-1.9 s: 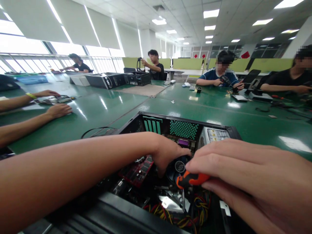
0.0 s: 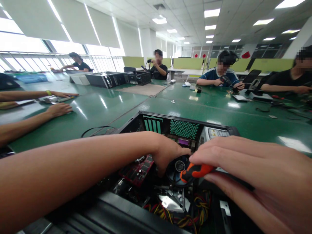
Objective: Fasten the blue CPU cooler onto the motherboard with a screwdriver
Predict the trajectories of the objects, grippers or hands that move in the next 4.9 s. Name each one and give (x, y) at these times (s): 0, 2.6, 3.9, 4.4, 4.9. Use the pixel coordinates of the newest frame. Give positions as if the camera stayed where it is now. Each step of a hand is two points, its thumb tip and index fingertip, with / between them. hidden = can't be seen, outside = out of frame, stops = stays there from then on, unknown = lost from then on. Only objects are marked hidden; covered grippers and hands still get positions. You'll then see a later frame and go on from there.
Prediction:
orange and black screwdriver: (193, 172) (207, 155) (213, 156) (218, 163) (218, 165)
right hand: (214, 168)/(190, 171) (219, 154)/(200, 153) (215, 164)/(205, 168) (221, 175)/(224, 170) (221, 175)/(219, 169)

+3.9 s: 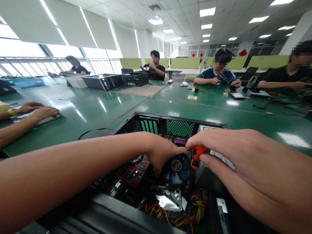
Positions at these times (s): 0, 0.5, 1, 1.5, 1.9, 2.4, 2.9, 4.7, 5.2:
orange and black screwdriver: (198, 155) (206, 162) (208, 164) (202, 156) (203, 156) (205, 156) (171, 178) hidden (188, 168)
right hand: (199, 163)/(189, 168) (209, 174)/(213, 169) (210, 174)/(209, 168) (211, 176)/(207, 170) (198, 152)/(202, 160) (196, 175)/(209, 173) (191, 171)/(174, 172) unknown

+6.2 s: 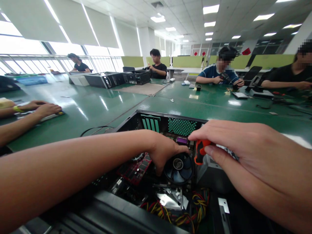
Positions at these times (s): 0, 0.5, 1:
left hand: (156, 179)/(184, 159) (157, 179)/(188, 157) (157, 179)/(189, 155)
right hand: (204, 143)/(190, 153) (211, 144)/(190, 150) (212, 144)/(196, 149)

